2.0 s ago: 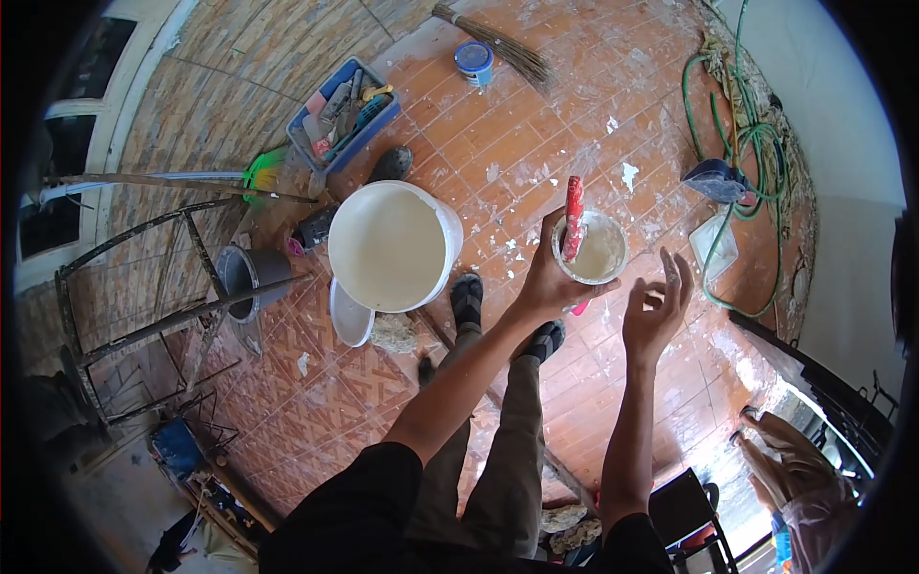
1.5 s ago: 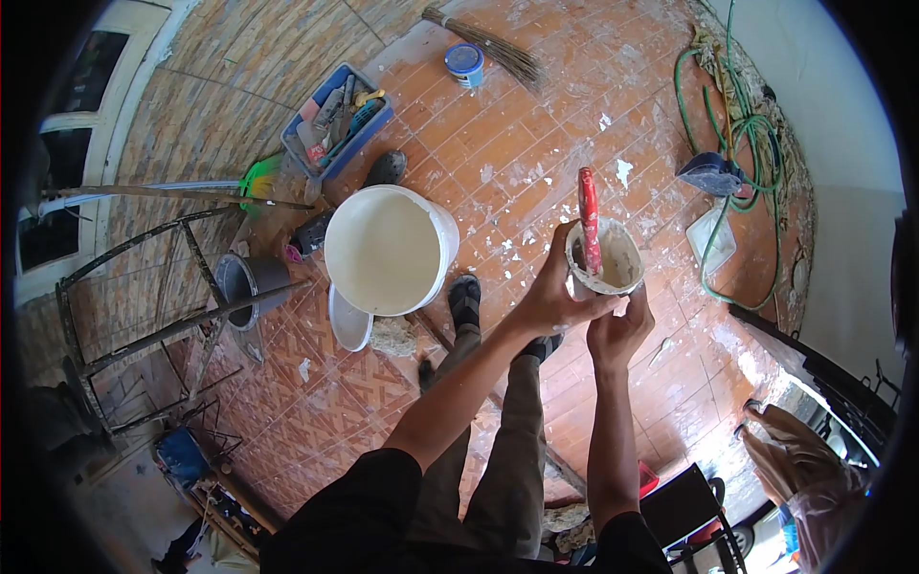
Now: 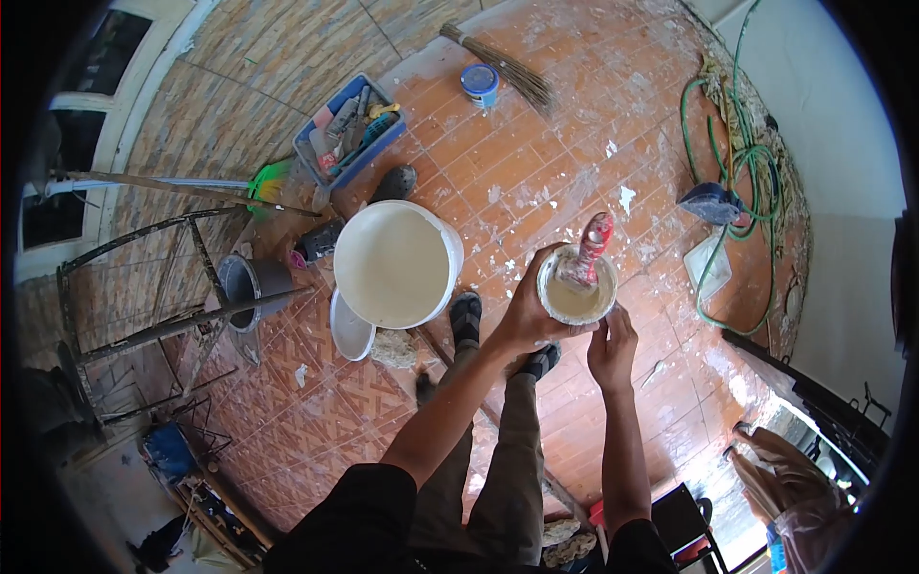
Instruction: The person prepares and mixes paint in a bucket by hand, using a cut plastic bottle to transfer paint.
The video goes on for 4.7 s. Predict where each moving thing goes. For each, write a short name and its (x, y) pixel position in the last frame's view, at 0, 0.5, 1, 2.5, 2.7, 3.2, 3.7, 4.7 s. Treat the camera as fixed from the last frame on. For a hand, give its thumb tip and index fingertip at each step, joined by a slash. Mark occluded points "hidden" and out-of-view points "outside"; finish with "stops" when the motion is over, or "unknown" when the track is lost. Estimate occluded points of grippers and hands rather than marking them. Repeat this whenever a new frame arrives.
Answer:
small paint cup with red-handled brush: (577, 284) (418, 270) (277, 339) (433, 190) (433, 190) (433, 190) hidden hidden
clear plastic bottle: (319, 143) (319, 143) (319, 143) (320, 156) (306, 141) (330, 103) (301, 175) outside
left hand: (592, 330)/(566, 245) (433, 304)/(371, 232) (267, 327)/(254, 340) (423, 176)/(416, 205) (431, 169)/(422, 203) (418, 146)/(418, 176) (484, 245)/(479, 253) outside
right hand: (599, 317)/(597, 302) (634, 256)/(653, 221) (569, 157)/(570, 133) (321, 145)/(309, 156) (302, 135)/(298, 139) (324, 89)/(321, 89) (312, 186)/(290, 163) (310, 541)/(304, 542)

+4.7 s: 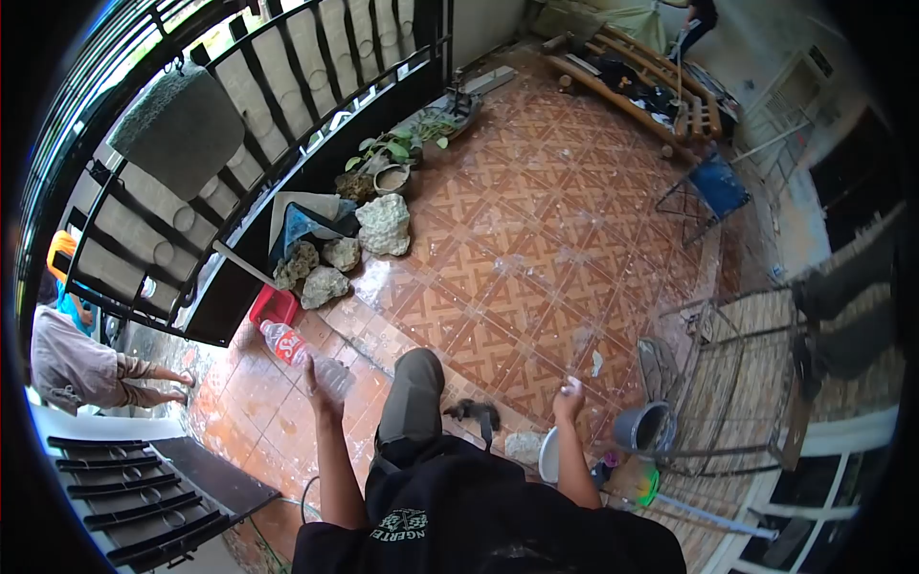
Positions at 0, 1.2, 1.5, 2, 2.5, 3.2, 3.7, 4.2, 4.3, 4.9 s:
clear plastic bottle: (310, 363) (529, 20) (521, 10) outside (509, 89) (494, 72) (493, 69) (498, 70) (500, 69) (496, 59)
machete with cord-wrapped handle: hidden hidden hidden (490, 52) (472, 101) (494, 93) (504, 83) (514, 70) (516, 67) (523, 56)
wooden machete sheath: hidden hidden hidden hidden (459, 107) (483, 101) (496, 93) (511, 84) (513, 82) (492, 95)
left hand: (305, 358)/(325, 357) (506, 49)/(501, 55) (477, 57)/(474, 67) (489, 28)/(486, 35) (510, 87)/(511, 93) (501, 94)/(498, 99) (496, 87)/(496, 94) (497, 84)/(500, 88) (498, 82)/(501, 87) (491, 89)/(489, 96)
right hand: (564, 386)/(570, 375) (637, 177)/(637, 178) (586, 84)/(585, 83) (518, 56)/(517, 58) (477, 104)/(473, 104) (506, 98)/(501, 98) (515, 91)/(510, 91) (530, 78)/(527, 79) (531, 76)/(528, 77) (547, 65)/(544, 63)

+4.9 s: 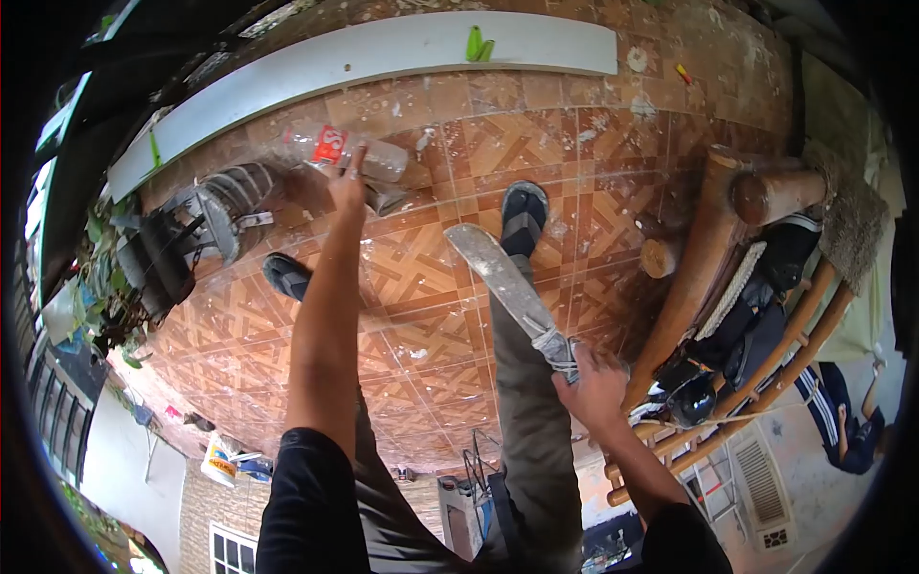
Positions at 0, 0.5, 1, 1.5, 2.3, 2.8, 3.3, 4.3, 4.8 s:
clear plastic bottle: (359, 155) (363, 203) (331, 277) (322, 280) (308, 293) (312, 291) (306, 293) (353, 317) (341, 315)
machete with cord-wrapped handle: (524, 304) (452, 270) (393, 304) (368, 358) (331, 324) (340, 327) (354, 359) (372, 302) (392, 355)
left hand: (361, 146)/(353, 148) (393, 257)/(363, 206) (345, 323)/(325, 242) (319, 336)/(297, 284) (304, 325)/(285, 284) (297, 312)/(292, 301) (289, 316)/(290, 304) (337, 344)/(337, 325) (328, 337)/(328, 321)
right hand: (560, 374)/(577, 351) (501, 347)/(512, 318) (432, 379)/(444, 372) (416, 421)/(431, 404) (358, 412)/(382, 409) (353, 411)/(376, 425) (354, 428)/(378, 430) (369, 386)/(392, 389) (388, 442)/(410, 433)

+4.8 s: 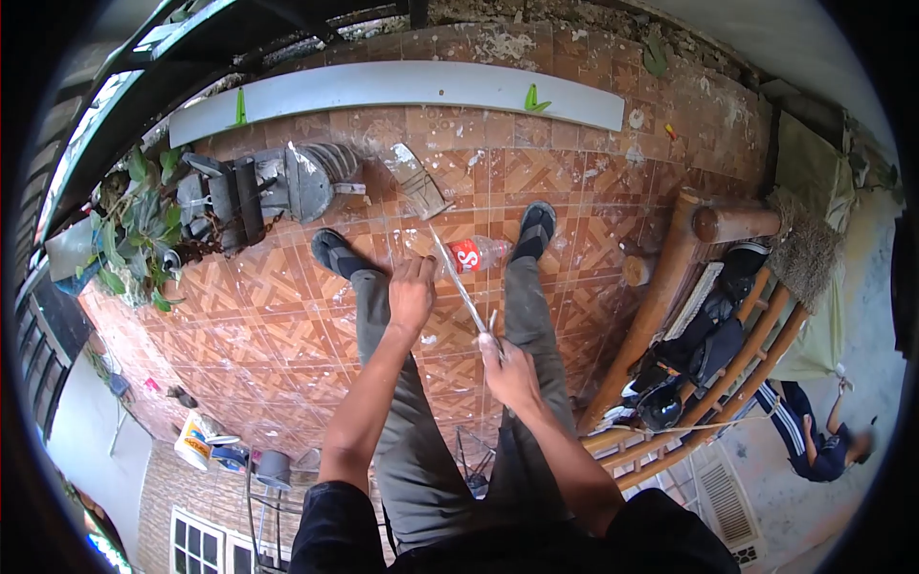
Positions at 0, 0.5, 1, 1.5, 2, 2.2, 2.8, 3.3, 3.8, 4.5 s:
clear plastic bottle: (442, 260) (423, 255) (410, 228) (399, 220) (450, 261) (461, 288) (367, 331) (530, 573) outside outside
machete with cord-wrapped handle: (465, 297) (450, 278) (476, 186) (453, 150) (459, 154) (459, 154) (459, 154) (459, 154) hidden hidden
left hand: (428, 275)/(432, 263) (410, 272)/(415, 258) (392, 254)/(378, 230) (379, 249)/(382, 220) (460, 287)/(449, 237) (461, 298)/(450, 288) (321, 313)/(339, 320) outside outside outside
right hand: (483, 338)/(485, 345) (468, 308)/(469, 324) (481, 204)/(482, 219) (453, 166)/(461, 155) (480, 253)/(470, 242) (483, 288)/(474, 273) (628, 159)/(617, 161) outside/(511, 564) outside outside

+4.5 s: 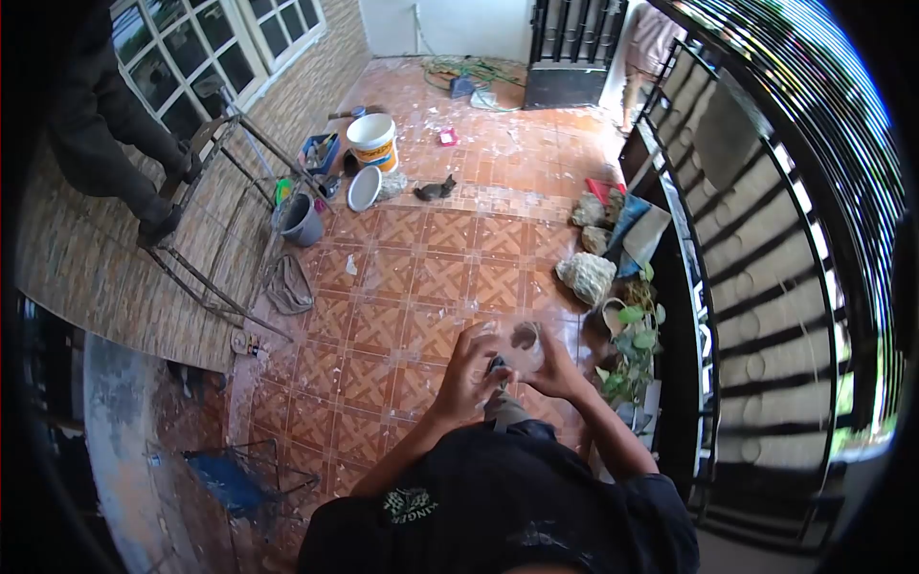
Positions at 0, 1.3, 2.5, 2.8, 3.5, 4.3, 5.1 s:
clear plastic bottle: (517, 349) (452, 37) (352, 46) (354, 46) (355, 56) (356, 57) (367, 68)
left hand: (512, 374)/(503, 334) (453, 45)/(444, 34) (349, 50)/(349, 50) (351, 49)/(351, 50) (354, 59)/(353, 60) (352, 61)/(352, 64) (366, 70)/(365, 70)
right hand: (507, 379)/(521, 330) (459, 30)/(461, 34) (349, 45)/(347, 47) (348, 48)/(347, 49) (350, 57)/(349, 58) (352, 57)/(350, 59) (365, 70)/(364, 72)

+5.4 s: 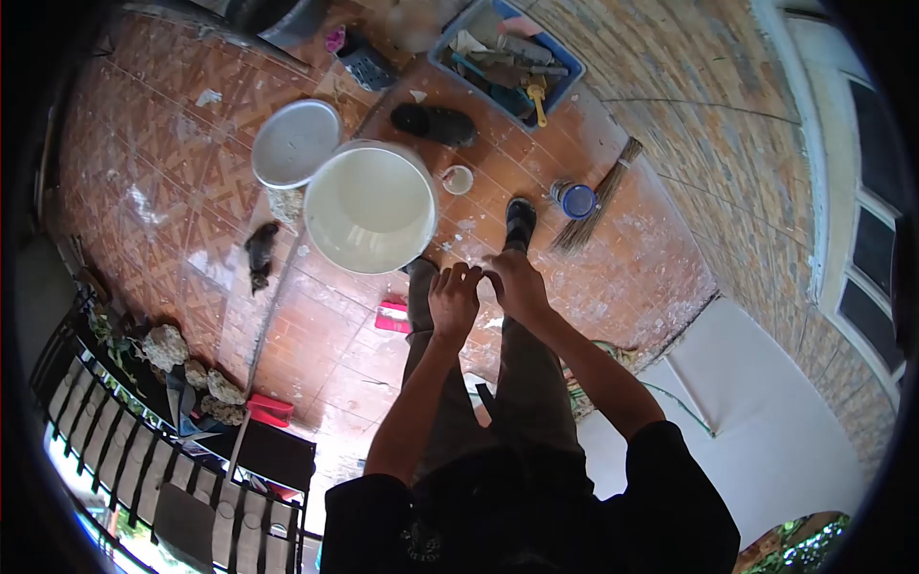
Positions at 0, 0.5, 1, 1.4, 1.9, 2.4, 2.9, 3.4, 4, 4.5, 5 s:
small paint cup with red-handled brush: (457, 179) (457, 179) (454, 178) (470, 234) (408, 334) (401, 335) (387, 332) (341, 305) (307, 287) (297, 292) (293, 295)
clear plastic bottle: (481, 280) (504, 186) (498, 171) (364, 219) hidden hidden hidden (339, 254) (293, 263) (283, 262) (280, 271)
left hand: (472, 278)/(478, 270) (479, 194)/(447, 189) (468, 180)/(442, 173) (478, 242)/(450, 228) (417, 339)/(393, 334) (413, 339)/(385, 335) (401, 333)/(371, 334) (358, 302)/(324, 307) (331, 282)/(284, 284) (317, 281)/(273, 289) (310, 284)/(272, 293)
right hand: (493, 272)/(490, 260) (515, 187)/(517, 184) (507, 181)/(511, 177) (376, 233)/(386, 221) (378, 207)/(375, 204) (381, 214)/(380, 209) (374, 215)/(375, 212) (351, 254)/(356, 251) (327, 285)/(324, 277) (318, 286)/(317, 283) (311, 295)/(310, 296)

